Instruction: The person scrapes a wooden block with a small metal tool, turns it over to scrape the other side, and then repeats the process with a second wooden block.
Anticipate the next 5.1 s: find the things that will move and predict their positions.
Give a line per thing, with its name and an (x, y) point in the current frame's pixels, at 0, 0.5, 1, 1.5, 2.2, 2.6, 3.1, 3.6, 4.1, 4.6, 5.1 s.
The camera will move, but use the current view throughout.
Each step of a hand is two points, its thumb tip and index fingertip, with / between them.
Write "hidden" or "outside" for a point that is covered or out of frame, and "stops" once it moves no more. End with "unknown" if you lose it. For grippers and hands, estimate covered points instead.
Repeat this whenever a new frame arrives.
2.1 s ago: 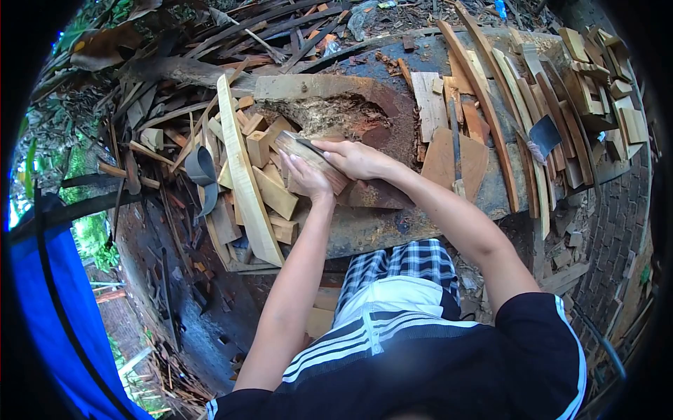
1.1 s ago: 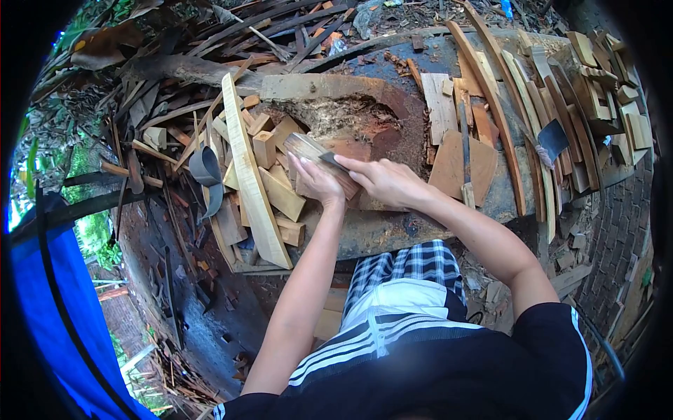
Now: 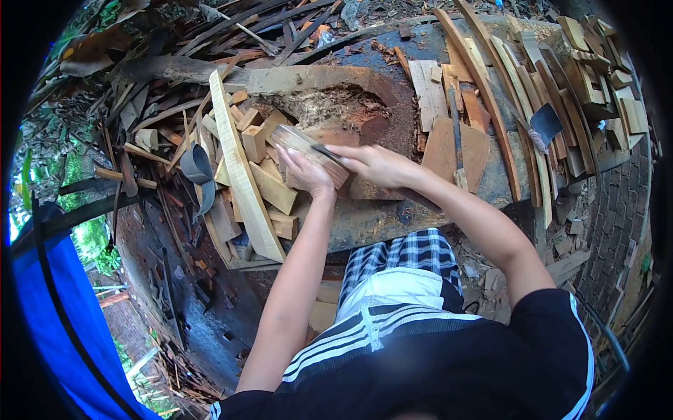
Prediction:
broad scraping knife with dark brown handle: (373, 176) (409, 211) (409, 208) (403, 205) (393, 201) (383, 193) (398, 205) (375, 185) (385, 194) (380, 187) (368, 173)
right hand: (346, 159)/(329, 143) (385, 202)/(371, 182) (380, 197)/(364, 175) (376, 194)/(359, 171) (371, 192)/(353, 169) (360, 182)/(341, 159) (373, 187)/(357, 170) (355, 173)/(338, 155) (360, 179)/(344, 161) (354, 174)/(339, 157) (337, 158)/(322, 144)

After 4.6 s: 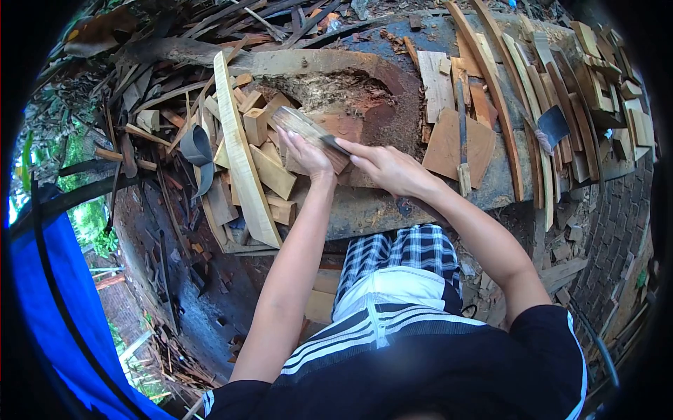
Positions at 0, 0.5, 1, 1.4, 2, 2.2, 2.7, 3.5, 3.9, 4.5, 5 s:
broad scraping knife with dark brown handle: (382, 174) (369, 159) (373, 163) (354, 152) (378, 174) (391, 186) (367, 170) (387, 189) (379, 178) (352, 153) (346, 154)
right hand: (355, 159)/(341, 141) (339, 142)/(324, 127) (344, 152)/(330, 137) (337, 146)/(320, 124) (368, 170)/(340, 145) (375, 179)/(354, 153) (349, 163)/(328, 140) (368, 180)/(348, 155) (358, 169)/(338, 146) (329, 144)/(310, 124) (318, 144)/(300, 126)

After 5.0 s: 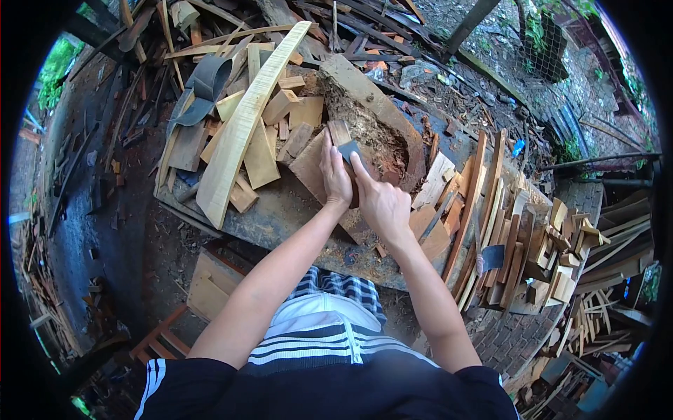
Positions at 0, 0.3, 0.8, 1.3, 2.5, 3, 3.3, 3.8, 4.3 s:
broad scraping knife with dark brown handle: (375, 199) (364, 170) (375, 193) (374, 191) (365, 176) (370, 171) (369, 168) (377, 187) (375, 173)
left hand: (329, 146)/(325, 130) (333, 147)/(326, 130) (335, 148)/(326, 130) (344, 168)/(331, 147) stops
right hand: (359, 176)/(355, 151) (349, 155)/(348, 130) (355, 171)/(354, 146) (353, 171)/(353, 147) (343, 159)/(344, 136) (350, 154)/(348, 129) (348, 153)/(348, 127) (354, 163)/(352, 138) (354, 154)/(352, 128)

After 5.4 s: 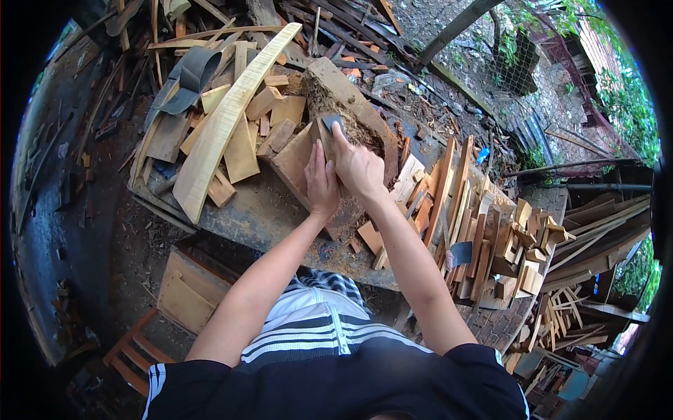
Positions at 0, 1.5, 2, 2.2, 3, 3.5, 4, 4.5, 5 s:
rectangular wooden block: (329, 154) (328, 154) (329, 155) (331, 154) (328, 156) (329, 156) (312, 160) (309, 169) (304, 169)
broad scraping knife with dark brown handle: (354, 164) (357, 183) (354, 171) (359, 166) (362, 203) (362, 206) (369, 187) (350, 200) (353, 234)
left hand: (330, 162)/(318, 141) (330, 162)/(317, 142) (329, 161)/(318, 143) (331, 161)/(320, 142) (353, 187)/(316, 161) (350, 185)/(318, 162) (338, 190)/(308, 169) (323, 209)/(330, 217) (298, 178)/(278, 161)
right hand: (338, 148)/(338, 123) (340, 165)/(340, 138) (338, 153)/(340, 131) (343, 138)/(343, 120) (351, 189)/(346, 160) (350, 195)/(344, 163) (356, 158)/(355, 139) (338, 184)/(333, 156) (342, 223)/(335, 199)

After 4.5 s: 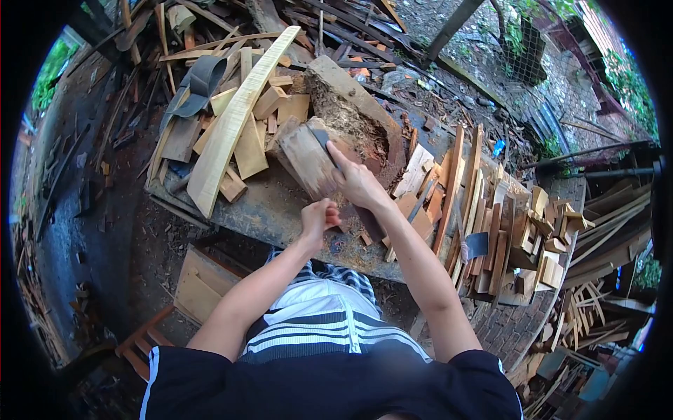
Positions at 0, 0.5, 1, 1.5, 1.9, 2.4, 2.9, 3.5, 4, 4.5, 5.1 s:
broad scraping knife with dark brown handle: (350, 185) (357, 221) (342, 192) (335, 186) (326, 177) (323, 180) (326, 193) (331, 194) (326, 183) (328, 173) (328, 170)
left hand: (327, 198)/(335, 206) (302, 169)/(283, 154) (306, 174)/(283, 159) (309, 180)/(287, 161) (310, 180)/(286, 160) (318, 196)/(287, 162) (315, 189)/(287, 161) stops
right hand: (337, 170)/(331, 144) (345, 210)/(337, 187) (329, 181)/(322, 155) (318, 179)/(313, 153) (312, 170)/(304, 145) (310, 174)/(302, 148) (314, 186)/(302, 158) (316, 187)/(303, 162) (310, 175)/(299, 150) (314, 165)/(307, 140) (316, 160)/(306, 133)

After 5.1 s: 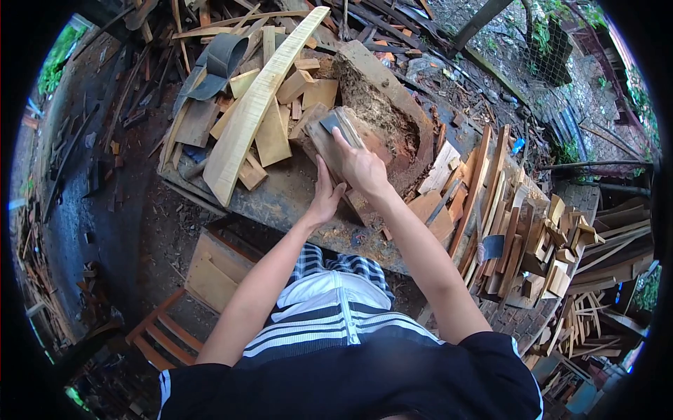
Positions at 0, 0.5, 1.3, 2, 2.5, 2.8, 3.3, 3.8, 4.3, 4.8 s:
rectangular wooden block: (338, 146) (336, 146) (337, 143) (336, 140) (337, 140) (346, 142) (353, 146) (350, 145) (354, 154) (348, 140)
broad scraping knife with dark brown handle: (359, 166) (365, 169) (365, 179) (359, 156) (360, 157) (397, 154) (408, 204) (402, 198) stops
left hand: (344, 184)/(318, 156) (345, 184)/(318, 156) (344, 181)/(318, 156) (342, 178)/(317, 150) (340, 174)/(317, 148) (339, 176)/(320, 144) (339, 176)/(326, 142) (344, 173)/(325, 164) (338, 175)/(331, 169) (338, 128)/(321, 113)
right hand: (348, 156)/(339, 127) (353, 154)/(345, 127) (354, 170)/(347, 139) (347, 147)/(342, 117) (348, 142)/(343, 118) (388, 138)/(394, 117) (412, 199)/(423, 189) (414, 245)/(427, 246) (413, 246)/(418, 246) (421, 240)/(425, 237)

